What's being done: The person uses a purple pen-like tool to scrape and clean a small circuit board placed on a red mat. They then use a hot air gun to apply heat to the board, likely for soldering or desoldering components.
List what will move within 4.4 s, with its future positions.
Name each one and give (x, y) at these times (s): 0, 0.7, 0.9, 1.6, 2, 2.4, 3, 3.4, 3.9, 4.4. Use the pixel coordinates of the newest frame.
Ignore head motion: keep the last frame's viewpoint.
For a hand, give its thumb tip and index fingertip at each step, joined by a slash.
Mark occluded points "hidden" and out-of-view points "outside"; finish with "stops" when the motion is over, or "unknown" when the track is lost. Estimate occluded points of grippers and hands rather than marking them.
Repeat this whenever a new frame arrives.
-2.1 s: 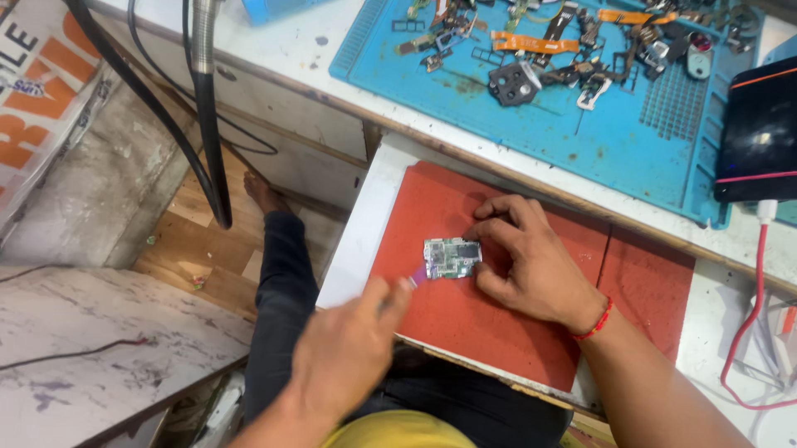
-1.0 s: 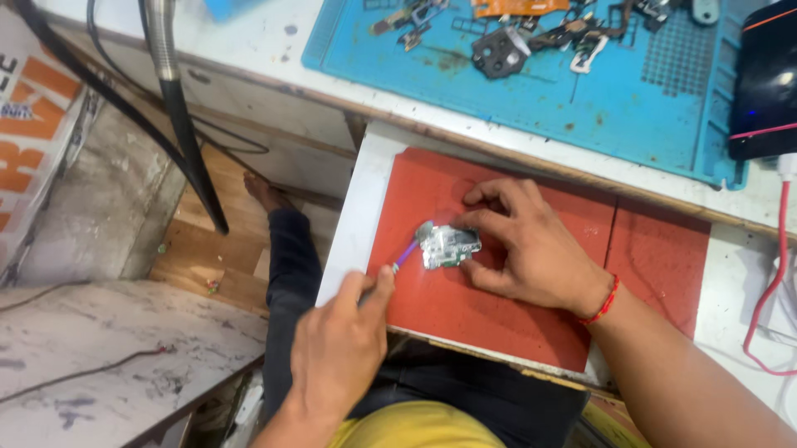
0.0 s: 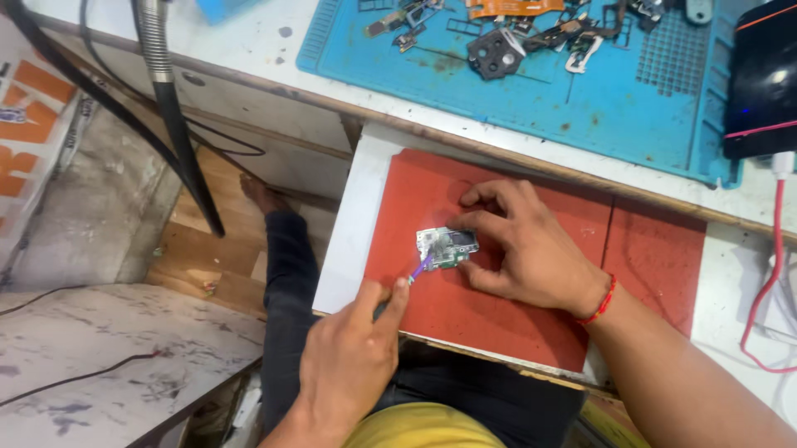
purple toothbrush: (407, 281) (420, 274) (405, 253) (397, 259) (399, 276) (414, 284) (390, 252) (404, 270) (400, 267) (407, 273)
left hand: (391, 297)/(406, 266) (399, 292)/(421, 265) (389, 286)/(401, 256) (385, 292)/(394, 263) (379, 301)/(395, 276) (385, 299)/(402, 276) (378, 285)/(386, 260) (379, 294)/(397, 267) (374, 301)/(391, 270) (388, 302)/(406, 271)

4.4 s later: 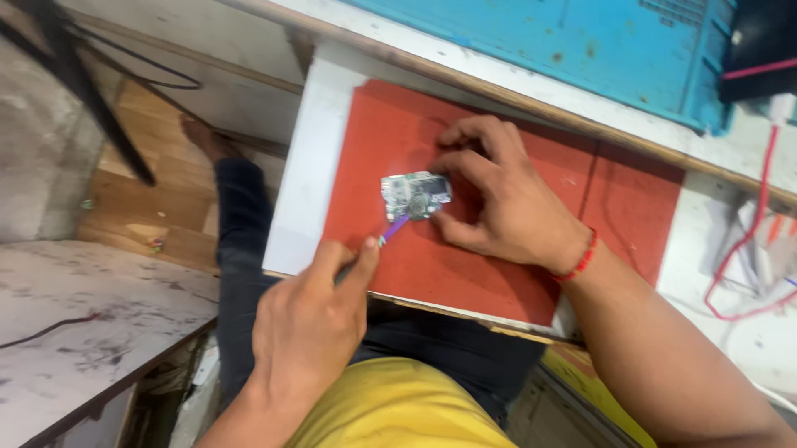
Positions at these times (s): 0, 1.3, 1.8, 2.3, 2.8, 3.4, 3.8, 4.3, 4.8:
purple toothbrush: (380, 241) (344, 222) (360, 225) (367, 215) (396, 227) (377, 249) (383, 256) (392, 264) (379, 249)
left hand: (359, 274)/(379, 239) (334, 259)/(343, 235) (346, 265)/(358, 231) (359, 253)/(369, 223) (378, 266)/(394, 230) (355, 281)/(367, 252) (363, 288)/(378, 252) (369, 289)/(385, 255) (353, 279)/(370, 246)
right hand: (443, 223)/(441, 170) (440, 225)/(433, 175) (445, 224)/(435, 175) (445, 226)/(438, 175) (444, 227)/(447, 147) (441, 229)/(439, 176) (452, 217)/(437, 178) (451, 214)/(440, 175) (454, 212)/(443, 172)

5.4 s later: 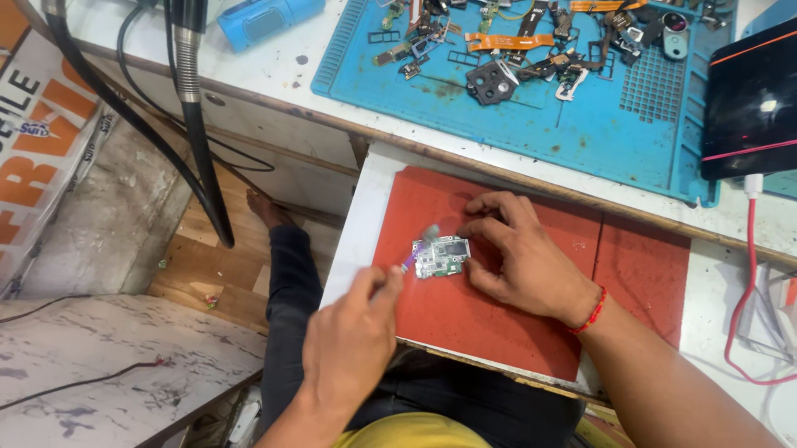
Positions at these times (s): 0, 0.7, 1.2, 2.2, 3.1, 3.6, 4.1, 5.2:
purple toothbrush: (402, 268) (385, 279) (403, 305) (414, 308) (406, 268) (526, 269) (472, 268) (485, 285)
small green circuit board: (441, 256) (439, 258) (433, 261) (433, 256) (426, 233) (426, 233) (432, 257) (446, 266)
left hand: (390, 301)/(398, 275) (371, 313)/(383, 285) (382, 329)/(400, 300) (391, 337)/(407, 307) (398, 280)/(406, 270) (450, 311)/(445, 304) (439, 291)/(424, 233) (436, 297)/(429, 242)
right hand: (471, 264)/(460, 230) (470, 267)/(461, 235) (466, 268)/(457, 235) (467, 268)/(460, 235) (470, 260)/(457, 248) (527, 271)/(506, 264) (481, 320)/(463, 263) (496, 328)/(479, 262)

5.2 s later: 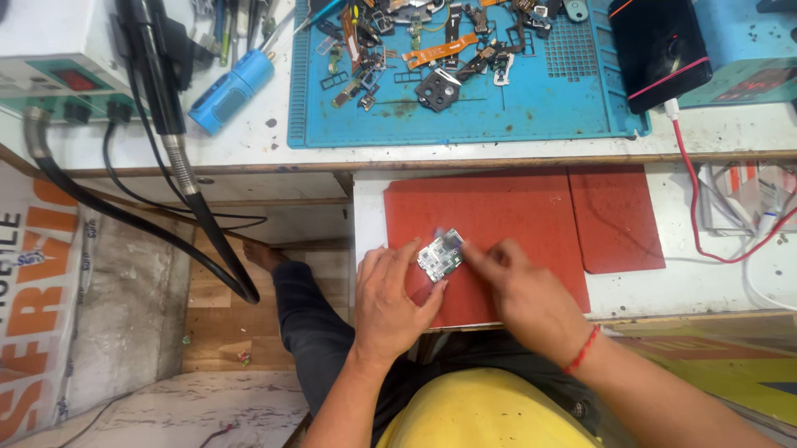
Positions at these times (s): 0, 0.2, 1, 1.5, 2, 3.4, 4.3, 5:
purple toothbrush: (476, 259) (475, 258) (465, 269) (458, 284) (464, 284) (477, 257) (480, 252) (457, 264)
right hand: (497, 289)/(464, 243) (498, 295)/(461, 248) (495, 289)/(460, 242) (491, 301)/(453, 262) (494, 297)/(445, 260) (502, 293)/(459, 252) (503, 291)/(462, 250) (486, 289)/(446, 250)

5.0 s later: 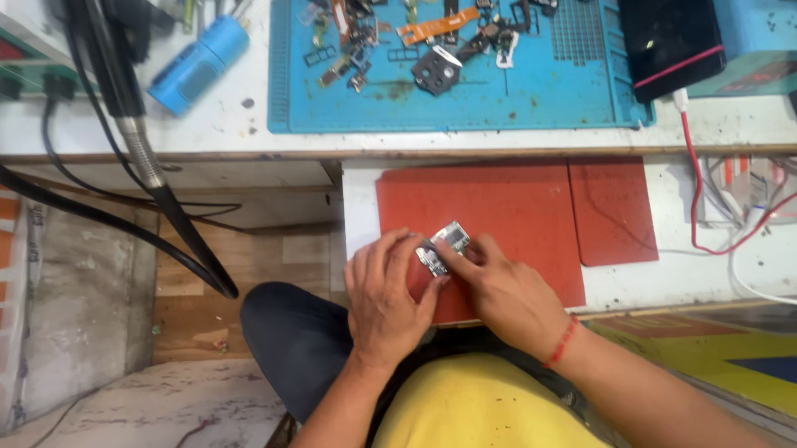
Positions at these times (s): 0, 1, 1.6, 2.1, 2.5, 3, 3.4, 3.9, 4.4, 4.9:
purple toothbrush: (456, 261) (458, 280) (470, 255) (458, 274) (464, 263) (462, 283) (468, 269) (471, 285) (478, 272) (483, 242)
right hand: (486, 287)/(444, 247) (496, 294)/(448, 257) (497, 282)/(458, 238) (498, 296)/(456, 248) (497, 289)/(453, 242) (494, 297)/(451, 255) (500, 294)/(455, 243) (504, 297)/(456, 251) (498, 295)/(461, 245) (504, 285)/(468, 237)

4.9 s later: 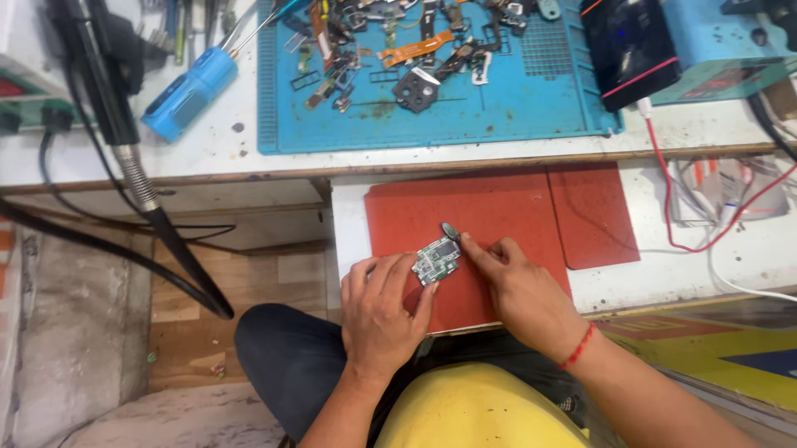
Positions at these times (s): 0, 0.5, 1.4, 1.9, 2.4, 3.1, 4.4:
purple toothbrush: (478, 253) (475, 299) (481, 257) (467, 280) (464, 288) (473, 291) (479, 291)
right hand: (500, 294)/(463, 248) (503, 318)/(451, 268) (502, 302)/(465, 255) (497, 297)/(458, 252) (494, 298)/(454, 253) (493, 302)/(444, 257) (506, 309)/(464, 256)

